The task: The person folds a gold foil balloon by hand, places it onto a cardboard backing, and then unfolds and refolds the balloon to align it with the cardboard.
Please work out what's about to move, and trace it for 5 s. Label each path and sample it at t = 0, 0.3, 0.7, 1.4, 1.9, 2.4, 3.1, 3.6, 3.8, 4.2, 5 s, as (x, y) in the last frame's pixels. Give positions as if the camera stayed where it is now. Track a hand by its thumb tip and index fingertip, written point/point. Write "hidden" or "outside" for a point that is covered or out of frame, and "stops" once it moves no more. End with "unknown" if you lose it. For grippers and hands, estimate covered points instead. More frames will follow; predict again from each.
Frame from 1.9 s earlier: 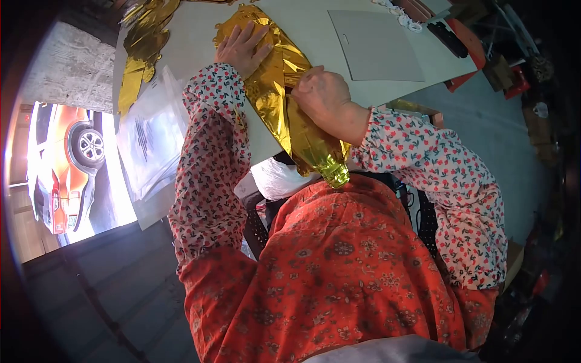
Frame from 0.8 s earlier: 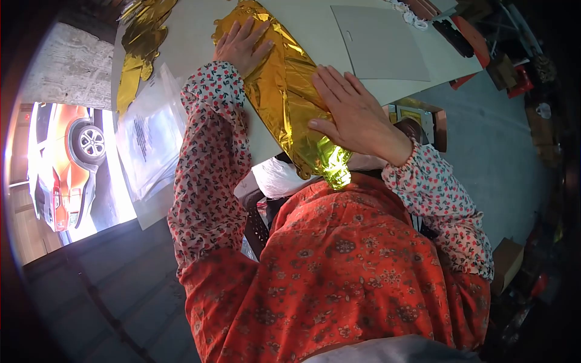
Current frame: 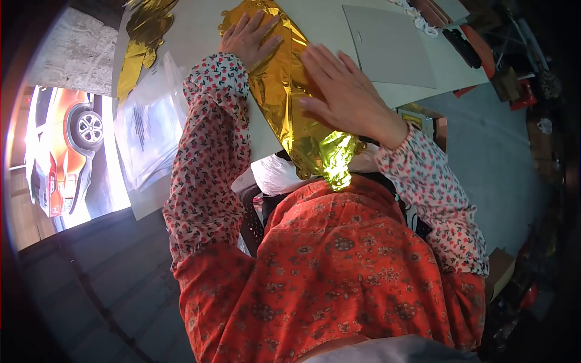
gold foil balloon: (290, 91) (292, 93) (294, 90) (294, 94) (292, 92) (299, 84) (299, 89) (302, 90) (301, 92) stops
left hand: (278, 40)/(275, 16) (279, 39)/(276, 15) (276, 34)/(276, 9) (280, 41)/(277, 18) (275, 34)/(275, 12) (273, 23)/outside unknown
right hand: (303, 101)/(311, 55) (295, 76)/(303, 36) (291, 65)/(295, 28) (329, 109)/(317, 68) (306, 51)/(314, 52) (299, 21)/(310, 24) (294, 18)/(308, 12) (290, 22)/(308, 22) (298, 27)/(320, 30) (323, 63)/(338, 67) (329, 83)/(343, 84)

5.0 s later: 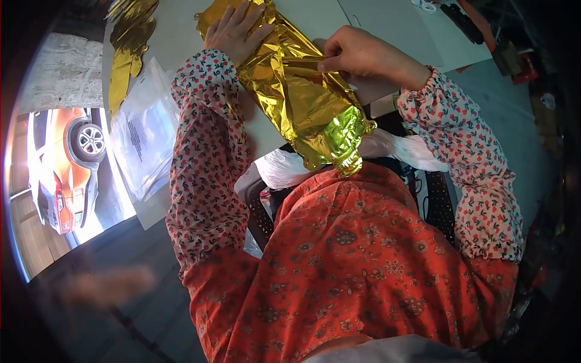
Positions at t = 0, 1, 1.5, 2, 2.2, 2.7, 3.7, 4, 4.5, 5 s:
gold foil balloon: (290, 83) (292, 83) (291, 85) (290, 83) (289, 86) (288, 91) (292, 99) (292, 89) (277, 100) (275, 102)
right hand: (318, 70)/(335, 69) (295, 36)/(319, 37) (320, 73)/(338, 72) (298, 52)/(283, 31) (304, 66)/(281, 41) (361, 144)/(331, 113) (218, 10)/(219, 0) (220, 27)/(218, 10) (208, 29)/(208, 12) (204, 29)/(203, 11)

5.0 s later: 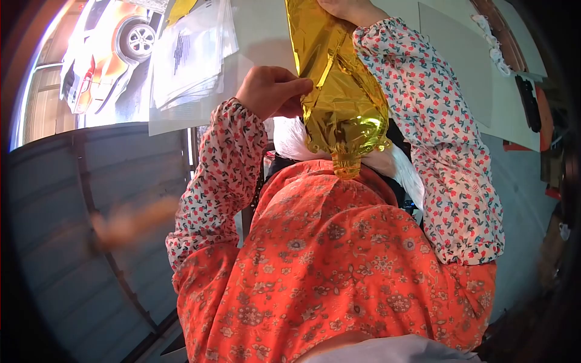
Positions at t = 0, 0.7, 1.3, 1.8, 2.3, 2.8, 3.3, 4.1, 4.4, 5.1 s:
gold foil balloon: (336, 77) (338, 71) (338, 67) (342, 69) (340, 70) (343, 67) (353, 82) (347, 62) (343, 56) (346, 60)
left hand: (310, 82)/(302, 92) (306, 83)/(302, 77) (313, 82)/(305, 54) (317, 53)/(300, 21) (297, 110)/(309, 80) (294, 47)/(314, 32) (294, 128)/(319, 116) (302, 110)/(325, 77) (309, 44)/(302, 9) (307, 39)/(303, 13)
right hand: outside outside outside outside outside outside outside outside outside (407, 99)/(400, 53)

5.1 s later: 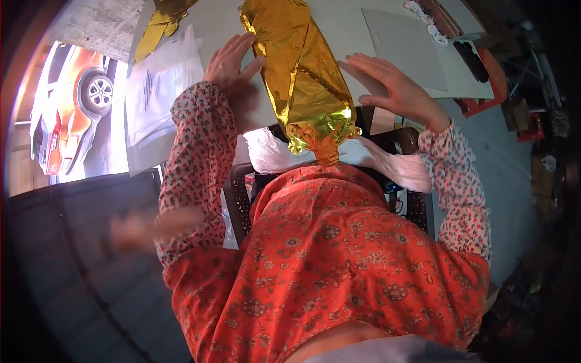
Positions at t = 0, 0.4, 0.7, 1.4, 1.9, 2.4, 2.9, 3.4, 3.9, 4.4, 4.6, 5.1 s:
gold foil balloon: (300, 74) (299, 71) (293, 73) (300, 72) (296, 65) (288, 9) (286, 18) (286, 15) (281, 29) (282, 29) (284, 28) (287, 33)
left hand: (259, 61)/(252, 36) (255, 80)/(257, 41) (274, 134)/(276, 74) (268, 101)/(275, 74) (271, 75)/(277, 65) (265, 33)/(264, 40) (263, 32)/(261, 40) (264, 31)/(260, 39) (261, 54)/(263, 58) (269, 58)/(268, 34) (270, 62)/(267, 36) (270, 64)/(267, 38)
right hand: (362, 97)/(348, 57) (353, 93)/(334, 70) (337, 97)/(322, 76) (317, 79)/(298, 58) (314, 77)/(298, 61) (300, 32)/(303, 26) (305, 73)/(313, 43) (298, 68)/(308, 37) (291, 83)/(294, 50) (290, 86)/(294, 50) (295, 83)/(303, 45) (325, 58)/(333, 36)

